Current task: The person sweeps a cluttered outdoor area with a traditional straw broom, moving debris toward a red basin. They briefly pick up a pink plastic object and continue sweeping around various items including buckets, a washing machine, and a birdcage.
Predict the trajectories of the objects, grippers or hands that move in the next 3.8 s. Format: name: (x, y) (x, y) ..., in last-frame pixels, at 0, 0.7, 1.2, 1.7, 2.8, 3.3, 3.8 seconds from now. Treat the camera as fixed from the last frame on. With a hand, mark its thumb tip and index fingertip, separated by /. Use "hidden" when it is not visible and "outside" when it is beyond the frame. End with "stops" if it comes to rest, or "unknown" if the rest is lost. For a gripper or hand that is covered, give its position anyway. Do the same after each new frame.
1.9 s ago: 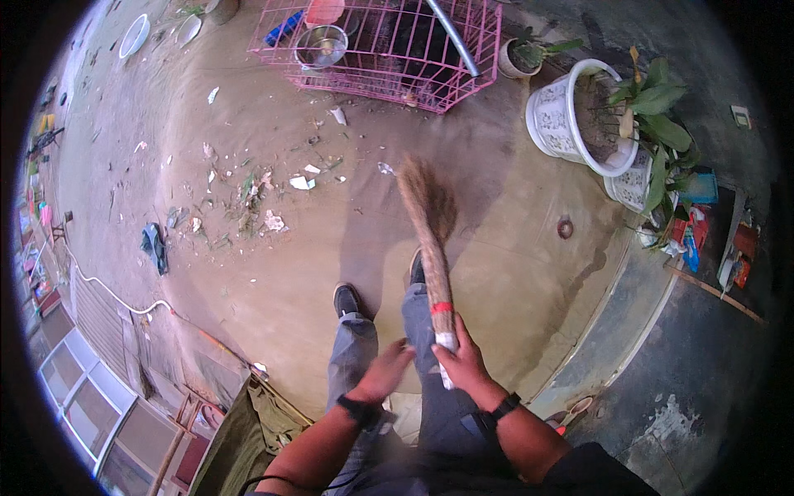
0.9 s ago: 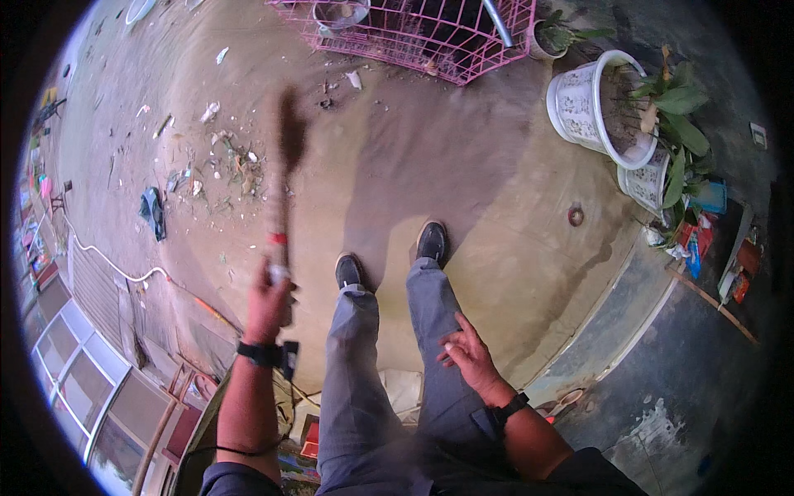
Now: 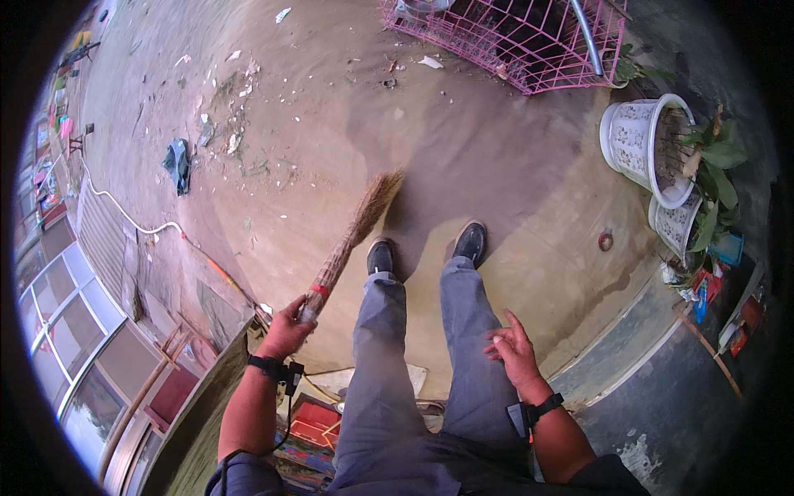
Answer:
straw hand broom with red band: (347, 246) (447, 201) (377, 84) (391, 122) (261, 60) outside outside
left hand: (310, 320)/(303, 292) (418, 285)/(408, 253) (359, 141)/(349, 130) (344, 194)/(349, 172) (243, 115)/(236, 105) outside outside
right hand: (497, 339)/(506, 312) (525, 318)/(534, 290) (515, 275)/(530, 252) (479, 223)/(496, 202) (545, 186)/(551, 170) (632, 86)/(638, 92) (608, 66)/(606, 75)

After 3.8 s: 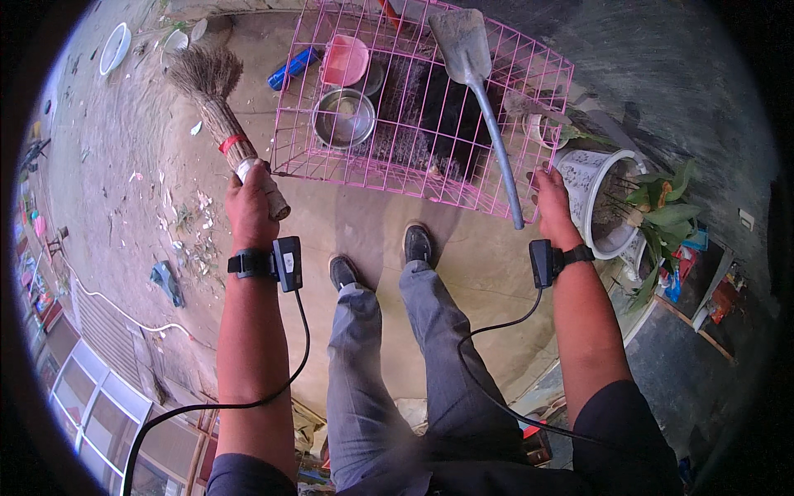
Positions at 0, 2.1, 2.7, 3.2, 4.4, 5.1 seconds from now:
straw hand broom with red band: (225, 124) (189, 100) (192, 213) (239, 274) (220, 316) (214, 308)
left hand: (258, 162)/(258, 161) (180, 155)/(184, 154) (180, 279)/(175, 262) (219, 342)/(213, 320) (226, 299)/(229, 302) (215, 280)/(220, 280)
right hand: (540, 167)/(539, 167) (475, 289)/(490, 283) (472, 283)/(485, 274) (463, 268)/(477, 258) (420, 220)/(431, 196) (244, 167)/(264, 147)

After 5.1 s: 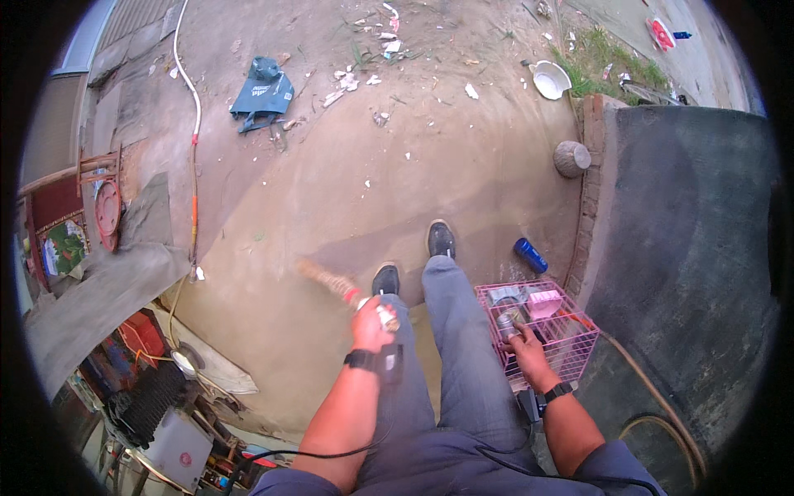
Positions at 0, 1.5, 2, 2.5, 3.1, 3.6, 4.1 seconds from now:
straw hand broom with red band: (339, 285) (215, 295) (219, 163) (224, 191) (153, 249) (149, 156) (130, 197)
left hand: (382, 291)/(381, 292) (250, 298)/(243, 299) (243, 223)/(225, 205) (255, 221)/(250, 216) (178, 250)/(174, 253) (159, 180)/(161, 179) (142, 204)/(143, 205)
right hand: (512, 336)/(514, 325) (484, 259)/(492, 246) (452, 226)/(468, 213) (418, 186)/(433, 176) (378, 105)/(396, 101) (295, 131)/(322, 122) (263, 132)/(292, 120)

